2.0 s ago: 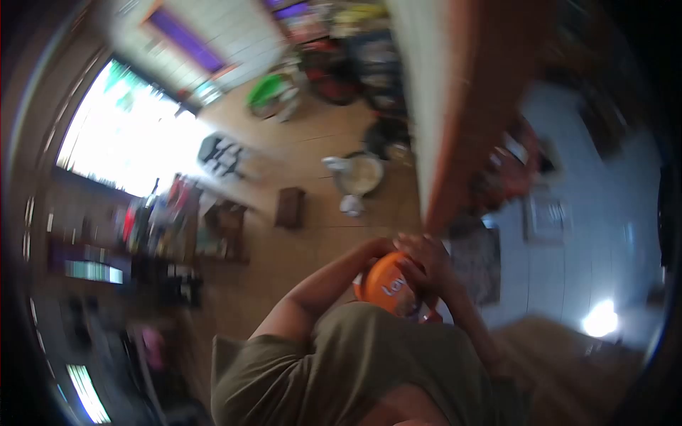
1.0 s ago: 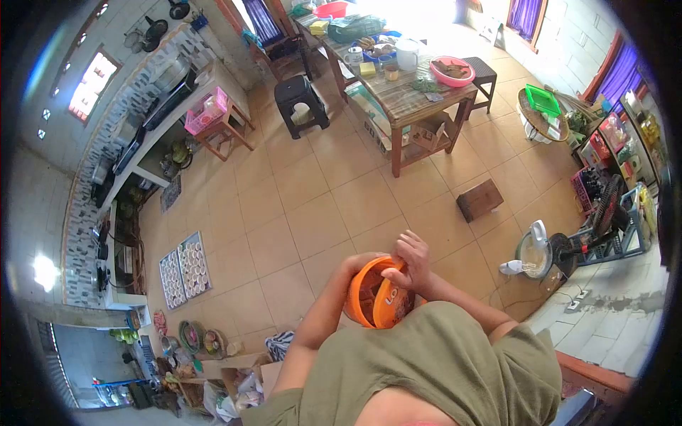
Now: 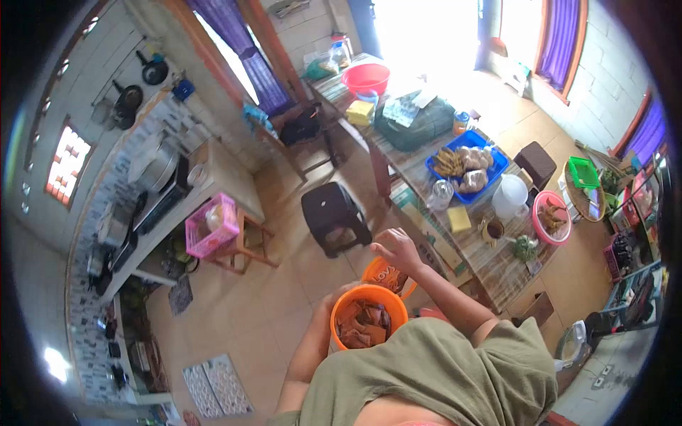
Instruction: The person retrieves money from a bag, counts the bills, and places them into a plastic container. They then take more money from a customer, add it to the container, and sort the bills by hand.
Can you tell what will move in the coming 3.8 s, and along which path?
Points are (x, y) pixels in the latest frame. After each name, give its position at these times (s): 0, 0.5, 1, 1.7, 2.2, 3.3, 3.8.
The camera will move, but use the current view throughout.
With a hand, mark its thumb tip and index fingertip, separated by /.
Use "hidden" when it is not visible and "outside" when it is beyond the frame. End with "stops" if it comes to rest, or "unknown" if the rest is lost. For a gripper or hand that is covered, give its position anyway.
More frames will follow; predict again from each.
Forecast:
orange plastic container: (367, 321) (305, 209) (301, 168) (306, 185) (307, 240) outside outside
orange Lovy lid: (390, 276) (326, 178) (318, 149) (322, 155) (351, 226) outside outside
bunch of blue banknotes: (403, 109) (403, 109) (396, 105) (446, 161) (504, 253) outside outside
left hand: (362, 288)/(374, 287) (297, 195)/(307, 198) (295, 158)/(303, 159) (296, 164)/(304, 164) (326, 213)/(332, 224) outside outside
right hand: (373, 242)/(383, 236) (381, 111)/(396, 107) (391, 110)/(399, 101) (415, 104)/(418, 100) (486, 262)/(506, 258) outside outside

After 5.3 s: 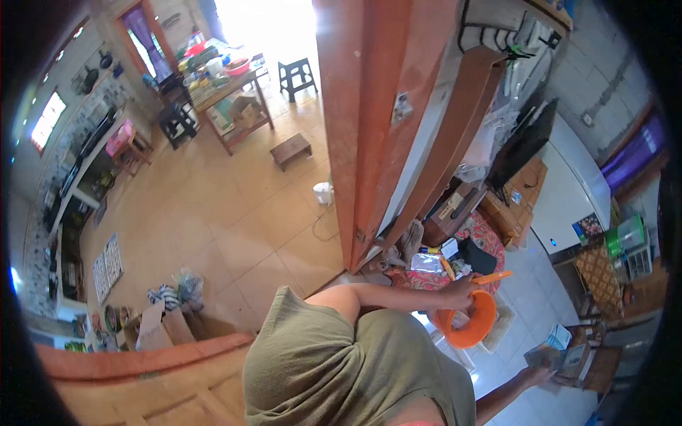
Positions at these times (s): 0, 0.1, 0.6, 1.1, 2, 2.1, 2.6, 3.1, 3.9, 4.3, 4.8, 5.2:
orange plastic container: (466, 317) (461, 316) (426, 310) (405, 317) (424, 305) (422, 304) (429, 292) (439, 281) stops
orange Lovy lid: (490, 278) (482, 274) (437, 263) (419, 272) (434, 266) (431, 264) (424, 257) (422, 253) (409, 290) (414, 291) (415, 295) (421, 301)
bunch of blue banknotes: (556, 351) (557, 344) (534, 296) (514, 315) (522, 346) (519, 354) (508, 350) (498, 328) (475, 276) (464, 291) stops
left hand: (471, 300)/(485, 285) (463, 300)/(472, 286) (422, 292)/(432, 276) (401, 296)/(410, 282) (422, 286)/(430, 275) (421, 286)/(424, 278) (424, 277)/(427, 271) (426, 268)/(425, 260) (399, 295)/(407, 285) (402, 295)/(408, 275) (401, 292)/(405, 275) (402, 296)/(406, 283)
right hand: (551, 354)/(559, 354) (552, 344)/(560, 343) (528, 307)/(539, 301) (509, 325)/(524, 322) (510, 353)/(517, 345) (510, 359)/(516, 353) (501, 358)/(508, 354) (493, 336)/(496, 332) (478, 289)/(484, 280) (452, 305)/(463, 296) (467, 290)/(466, 287) (448, 305)/(443, 304)

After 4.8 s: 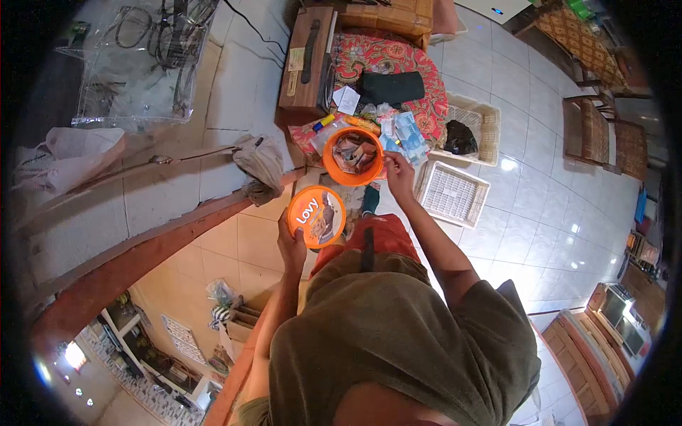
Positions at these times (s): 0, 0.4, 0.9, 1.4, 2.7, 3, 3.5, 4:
orange Lovy lid: (317, 216) (328, 219) (339, 216) (341, 216) (273, 331) (274, 325) (283, 325) (262, 318)
bunch of grey mixed banknotes: hidden hidden hidden hidden (347, 156) (312, 233) (330, 250) (288, 247)
left hand: (298, 228)/(287, 207) (306, 225)/(300, 209) (318, 220)/(313, 205) (320, 212)/(318, 201) (278, 247)/(286, 242) (280, 233)/(276, 215) (313, 246)/(308, 228) (279, 237)/(288, 230)
right hand: (388, 156)/(386, 151) (363, 203)/(359, 202) (357, 199)/(354, 193) (359, 202)/(355, 194) (351, 153)/(353, 149) (307, 237)/(309, 222) (323, 236)/(311, 224) (326, 162)/(328, 161)

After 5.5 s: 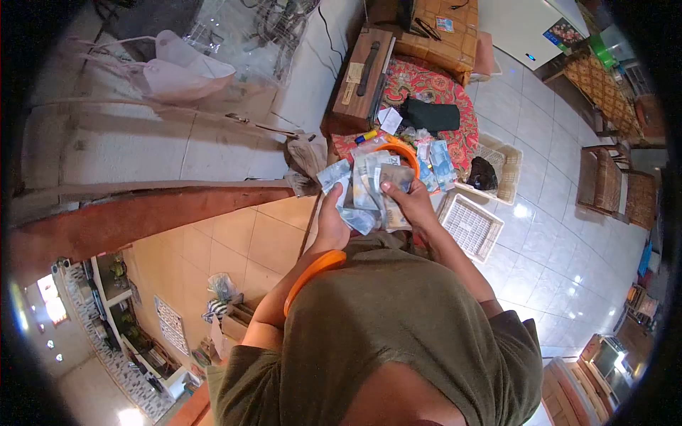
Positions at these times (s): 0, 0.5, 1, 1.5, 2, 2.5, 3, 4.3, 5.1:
orange Lovy lid: (310, 275) (306, 281) (303, 283) (305, 284) (305, 279) (291, 276) (271, 270) (287, 288) (291, 288)
bunch of grey mixed banknotes: (363, 192) (359, 202) (349, 200) (354, 202) (343, 213) (338, 168) (323, 155) (349, 147) (380, 175)
beige shoulder bag: (306, 162) (306, 162) (306, 162) (306, 162) (306, 162) (306, 162) (313, 175) (338, 209) (333, 185)
left hand: (348, 186)/(350, 175) (337, 186)/(350, 177) (343, 195)/(342, 182) (347, 201)/(345, 185) (342, 198)/(351, 194) (305, 190)/(303, 178) (296, 194)/(296, 172) (323, 227)/(328, 214) (299, 202)/(299, 194)
right hand: (384, 182)/(384, 174) (376, 196)/(378, 186) (373, 191)/(372, 184) (373, 188)/(375, 178) (349, 213)/(349, 199) (346, 167)/(344, 158) (322, 155)/(320, 154) (351, 145)/(349, 142) (386, 181)/(381, 166)

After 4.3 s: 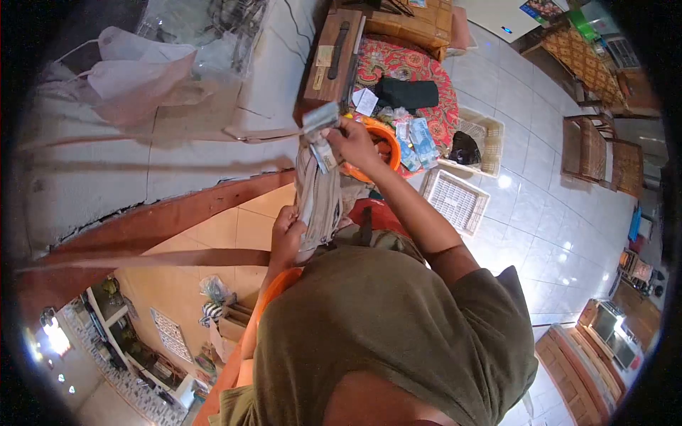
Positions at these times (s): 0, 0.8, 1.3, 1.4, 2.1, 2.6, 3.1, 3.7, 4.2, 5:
orange plastic container: (376, 148) (376, 148) (376, 148) (376, 148) (376, 148) (376, 148) (376, 148) (376, 148) (376, 148) (391, 146)
orange Lovy lid: (275, 292) (279, 294) (283, 286) (281, 286) (283, 281) (288, 279) (293, 271) (285, 275) (277, 273) (269, 269)
bunch of blue banknotes: (417, 144) (417, 144) (417, 144) (417, 144) (417, 144) (417, 144) (417, 144) (417, 144) (413, 143) (421, 128)
bunch of grey mixed banknotes: (323, 135) (360, 162) (304, 183) (309, 182) hidden hidden hidden hidden hidden hidden
beige shoulder bag: (319, 200) (309, 177) (308, 185) (310, 188) (322, 180) (321, 175) (311, 174) (300, 177) (296, 179) (292, 178)
folded pale blue banknote: hidden hidden hidden hidden hidden hidden (411, 136) (419, 124) hidden hidden
left hand: (305, 223)/(308, 209) (275, 201)/(275, 192) (280, 197)/(281, 186) (276, 197)/(277, 188) (293, 186)/(292, 176) (297, 185)/(296, 176) (291, 185)/(286, 176) (280, 190)/(275, 183) (276, 191)/(274, 186) (270, 191)/(260, 180)
right hand: (325, 133)/(322, 130) (367, 168)/(360, 153) (315, 210)/(315, 205) (313, 209)/(319, 206) (322, 177)/(317, 169) (330, 167)/(331, 163) (422, 133)/(422, 133) (417, 128)/(424, 119) (429, 143)/(433, 134) (430, 130)/(436, 128)

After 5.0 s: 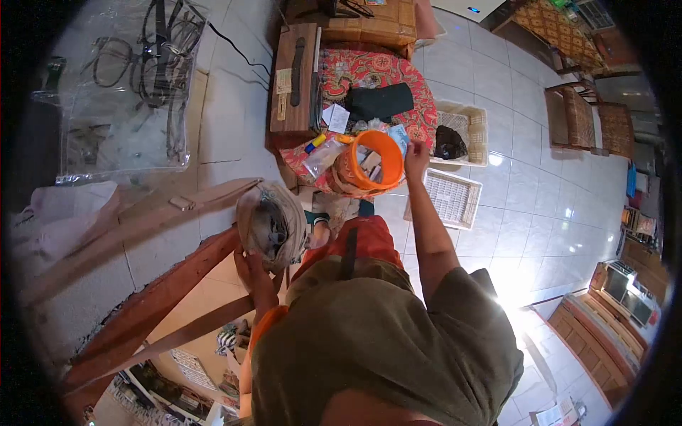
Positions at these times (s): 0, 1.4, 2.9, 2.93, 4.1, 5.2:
orange plastic container: (370, 163) (354, 180) stops
orange Lovy lid: (265, 322) (269, 316) (264, 324) (265, 325) (268, 316) (258, 309)
bunch of blue banknotes: (399, 138) (391, 163) (260, 229) (261, 228) (302, 201) hidden
beige shoulder bag: (271, 225) (278, 212) (183, 253) (183, 253) (183, 253) (227, 220)
left hand: (250, 247)/(239, 235) (252, 244)/(244, 236) (258, 238)/(260, 222) (258, 238)/(260, 223) (292, 238)/(281, 222) (260, 245)/(256, 225)
right hand: (408, 140)/(414, 136) (396, 163)/(397, 161) (269, 242)/(269, 223) (271, 239)/(271, 222) (311, 199)/(316, 163) (259, 193)/(253, 178)

